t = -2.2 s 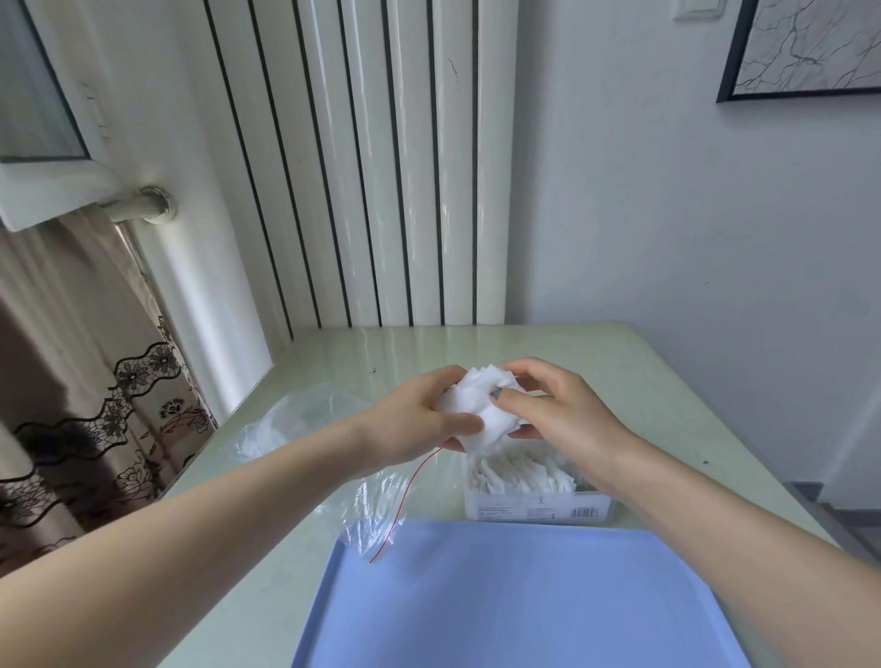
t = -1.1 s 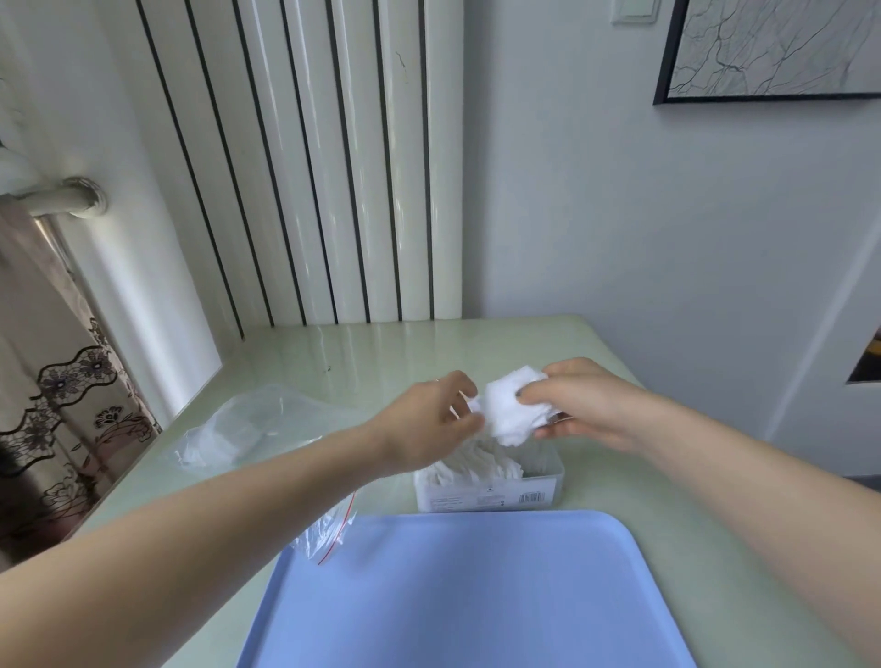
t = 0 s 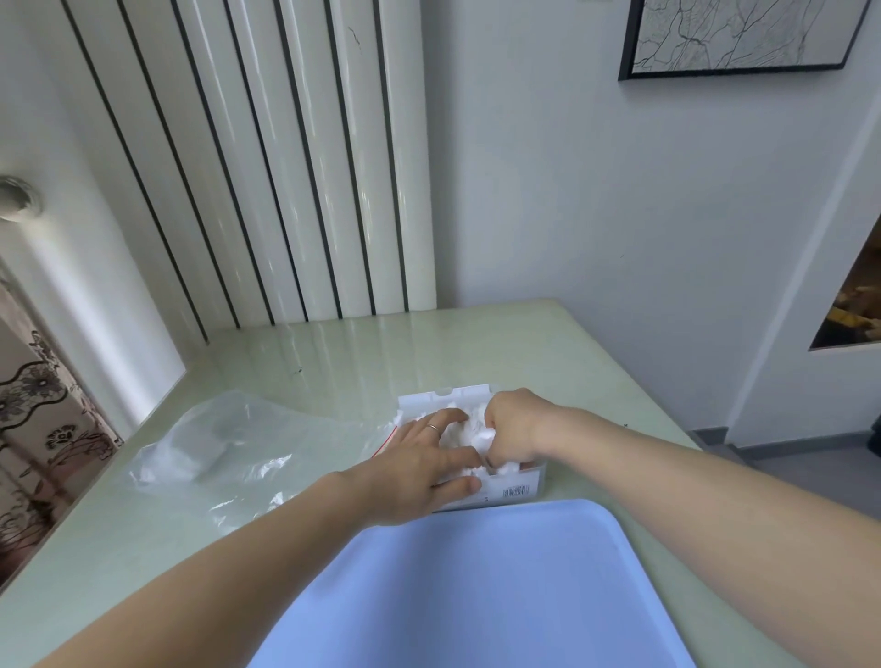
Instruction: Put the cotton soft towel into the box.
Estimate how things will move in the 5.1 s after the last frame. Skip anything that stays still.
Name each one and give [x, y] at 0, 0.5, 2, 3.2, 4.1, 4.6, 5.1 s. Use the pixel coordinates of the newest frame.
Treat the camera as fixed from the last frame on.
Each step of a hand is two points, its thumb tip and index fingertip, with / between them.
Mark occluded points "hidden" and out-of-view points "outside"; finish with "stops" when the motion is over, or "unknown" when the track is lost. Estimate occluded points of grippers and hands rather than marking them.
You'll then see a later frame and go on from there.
bunch of white cotton towels: [482, 435] [469, 462] hidden hidden hidden hidden hidden
bunch of white cotton towels: [182, 453] [182, 453] [210, 450] [236, 460] [411, 447] [405, 446] [417, 436]
clear plastic zip bag: [255, 460] [255, 460] [318, 479] [301, 484] [188, 493] stops
left hand: [479, 480]/[487, 465] [470, 483]/[454, 439] [184, 455]/[192, 444] [178, 477]/[183, 460] [300, 407]/[298, 381] [395, 437]/[390, 430] [405, 449]/[409, 408]
right hand: [499, 462]/[504, 447] [480, 447]/[478, 457] [244, 450]/[247, 435] [246, 465]/[248, 452] [446, 463]/[408, 427] [430, 430]/[425, 412] [452, 415]/[451, 421]

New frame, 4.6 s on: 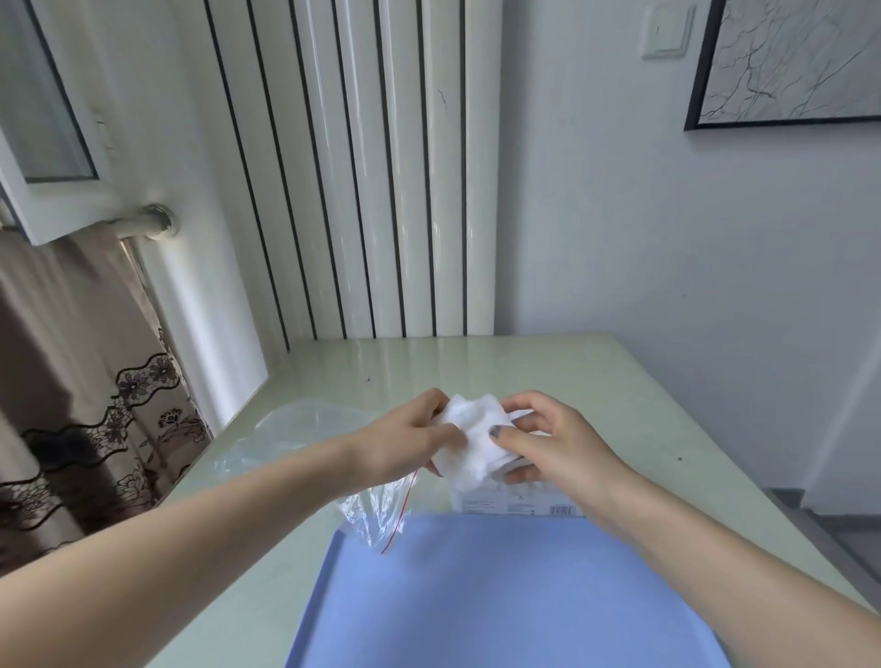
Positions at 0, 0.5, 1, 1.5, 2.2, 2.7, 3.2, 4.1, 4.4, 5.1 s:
bunch of white cotton towels: [475, 438] [485, 432] [480, 425] [471, 430] [489, 421] [481, 422] [484, 427] [474, 422] [482, 409] [499, 407]
left hand: [463, 433]/[458, 429] [471, 445]/[475, 412] [465, 429]/[464, 416] [461, 430]/[470, 387] [458, 414]/[457, 397] [476, 424]/[475, 399] [476, 459]/[483, 398] [448, 417]/[452, 393] [443, 409]/[442, 387] [486, 396]/[481, 398]
right hand: [494, 431]/[491, 415] [513, 422]/[512, 426] [505, 422]/[497, 415] [492, 427]/[489, 418] [525, 427]/[511, 421] [500, 409]/[509, 420] [499, 425]/[493, 421] [491, 420]/[490, 414] [500, 406]/[499, 403] [501, 414]/[510, 396]

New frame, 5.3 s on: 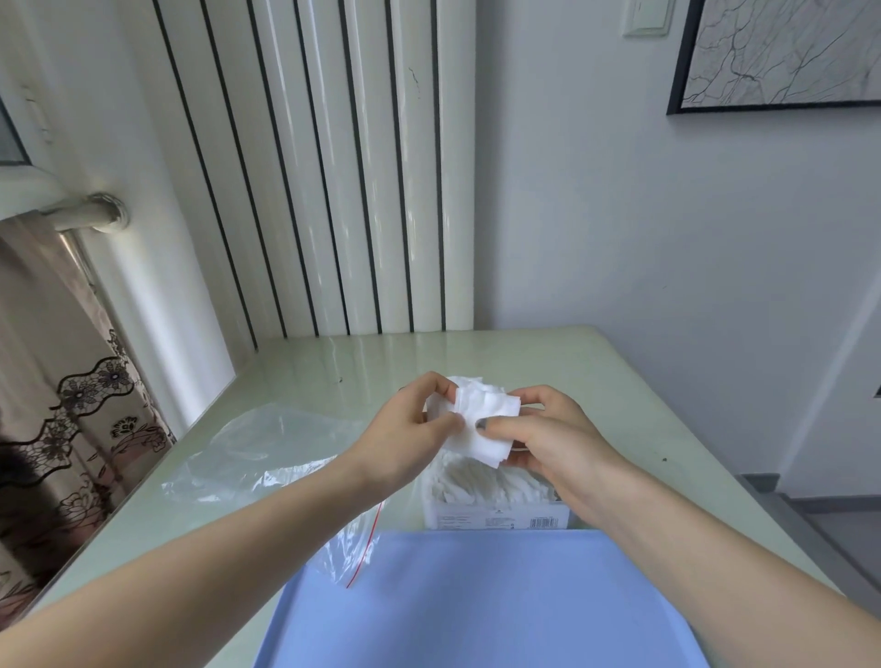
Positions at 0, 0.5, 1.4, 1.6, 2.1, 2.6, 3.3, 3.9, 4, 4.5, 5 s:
bunch of white cotton towels: [480, 419] [489, 419] [495, 434] [497, 430] [497, 428] [500, 427] [505, 408] [499, 415] [503, 417] [524, 415] [553, 421]
left hand: [457, 419]/[458, 406] [472, 417]/[469, 401] [448, 410]/[470, 404] [469, 404]/[478, 414] [451, 390]/[463, 396] [472, 400]/[479, 403] [455, 420]/[462, 387] [499, 419]/[476, 404] [499, 420]/[478, 404] [511, 409]/[503, 401] [536, 394]/[527, 391]
right hand: [483, 427]/[498, 402] [501, 422]/[505, 406] [504, 433]/[506, 422] [506, 420]/[508, 415] [515, 427]/[517, 421] [511, 424]/[501, 399] [523, 397]/[522, 379] [504, 411]/[506, 413] [511, 412]/[508, 414] [540, 395]/[546, 398] [558, 409]/[546, 422]

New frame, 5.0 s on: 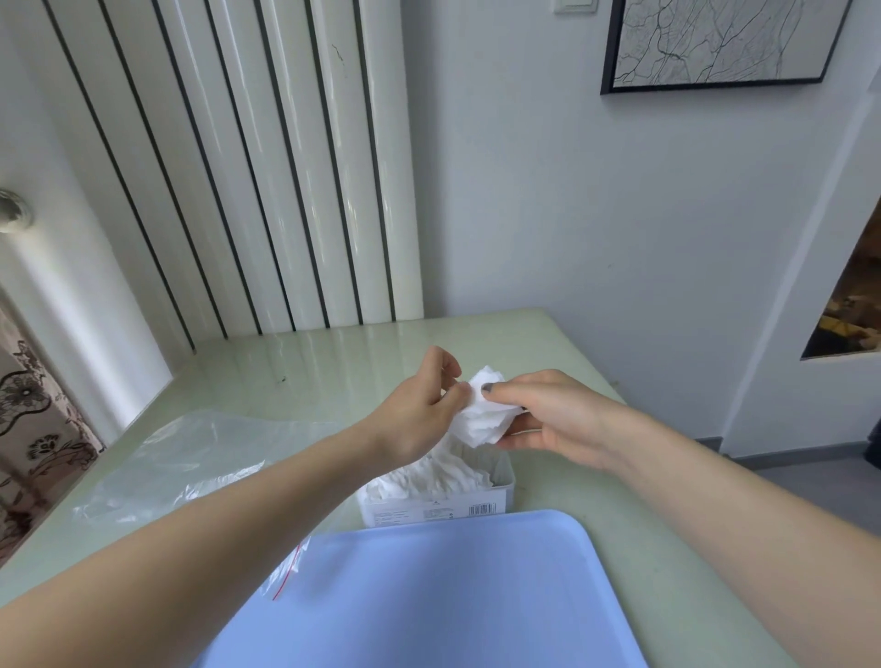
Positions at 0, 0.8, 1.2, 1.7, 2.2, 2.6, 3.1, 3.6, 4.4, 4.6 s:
bunch of white cotton towels: [483, 408] [477, 451] [463, 448] [469, 450] [473, 455] hidden hidden hidden hidden hidden
white cardboard box with lid: [438, 486] [438, 486] [438, 486] [438, 486] [438, 486] [438, 486] [438, 486] [438, 486] [438, 486] [430, 466]
left hand: [466, 381]/[457, 379] [463, 481]/[467, 485] [458, 485]/[465, 476] [460, 483]/[473, 469] [464, 483]/[482, 483] [435, 463]/[423, 419] [422, 443]/[409, 414] [399, 399]/[391, 376] [352, 413]/[351, 424] [341, 413]/[354, 413]
right hand: [487, 395]/[478, 408] [491, 452]/[494, 435] [470, 458]/[478, 441] [480, 470]/[486, 444] [492, 458]/[484, 471] [462, 477]/[460, 441] [449, 449]/[458, 416] [449, 439]/[457, 403] [509, 397]/[494, 414] [510, 397]/[494, 414]

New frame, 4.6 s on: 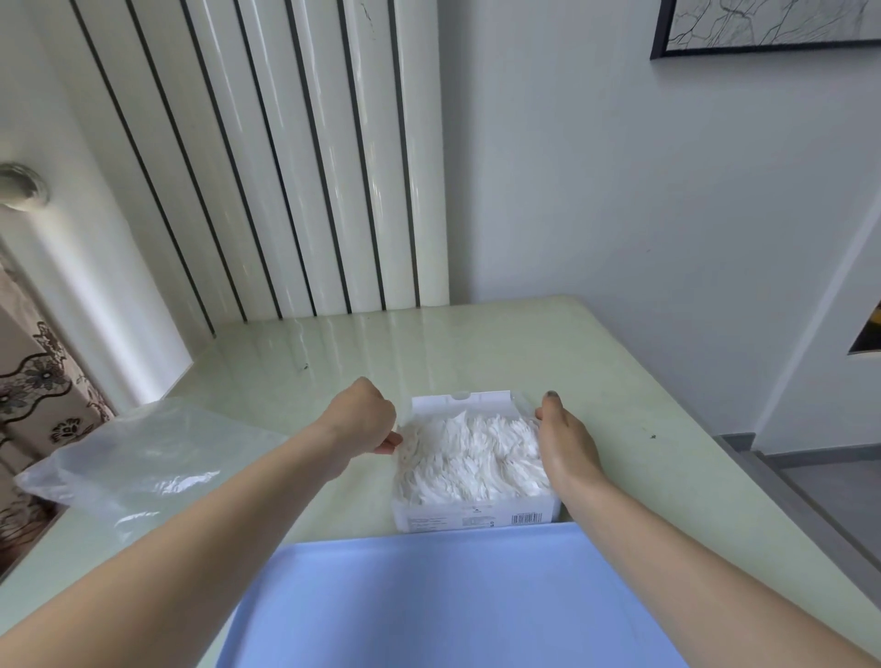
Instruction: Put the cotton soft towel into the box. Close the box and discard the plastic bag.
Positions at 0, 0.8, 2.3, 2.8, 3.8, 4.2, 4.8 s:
left hand: [372, 408]/[385, 407] [398, 443]/[388, 432] [446, 490]/[431, 434] [445, 493]/[427, 462] [486, 498]/[480, 416] [477, 500]/[483, 426] [470, 507]/[480, 433]
right hand: [556, 395]/[534, 411] [555, 393]/[528, 418] [531, 428]/[532, 421] [528, 434]/[540, 404] [534, 445]/[525, 418] [522, 473]/[516, 440] [501, 424]/[502, 405]

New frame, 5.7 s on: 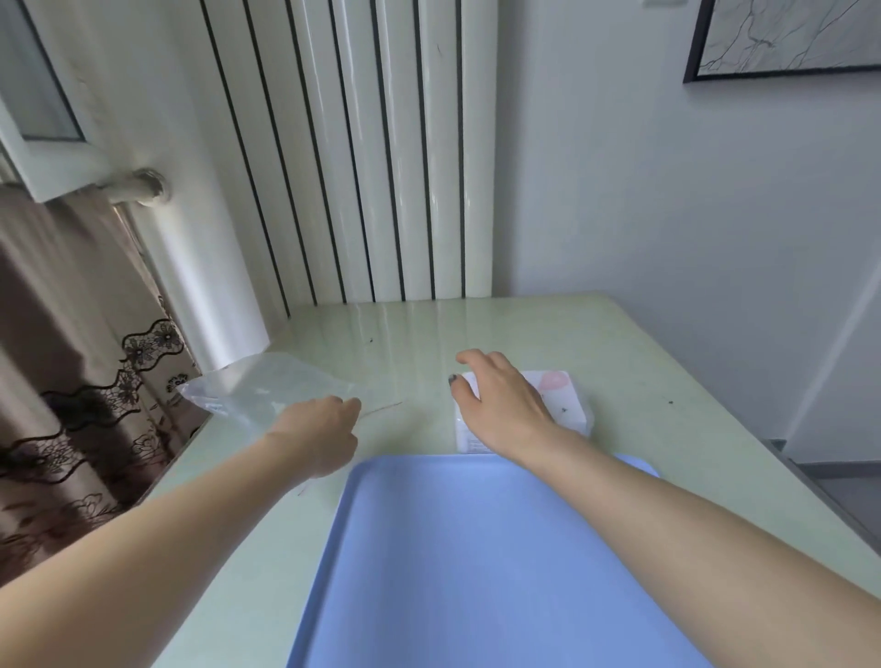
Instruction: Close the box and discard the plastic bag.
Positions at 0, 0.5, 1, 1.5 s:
clear plastic zip bag: [279, 398] [504, 354] outside outside
left hand: [346, 423]/[341, 419] [599, 358]/[613, 354] outside outside
right hand: [457, 374]/[458, 357] [590, 297]/[597, 261] outside outside

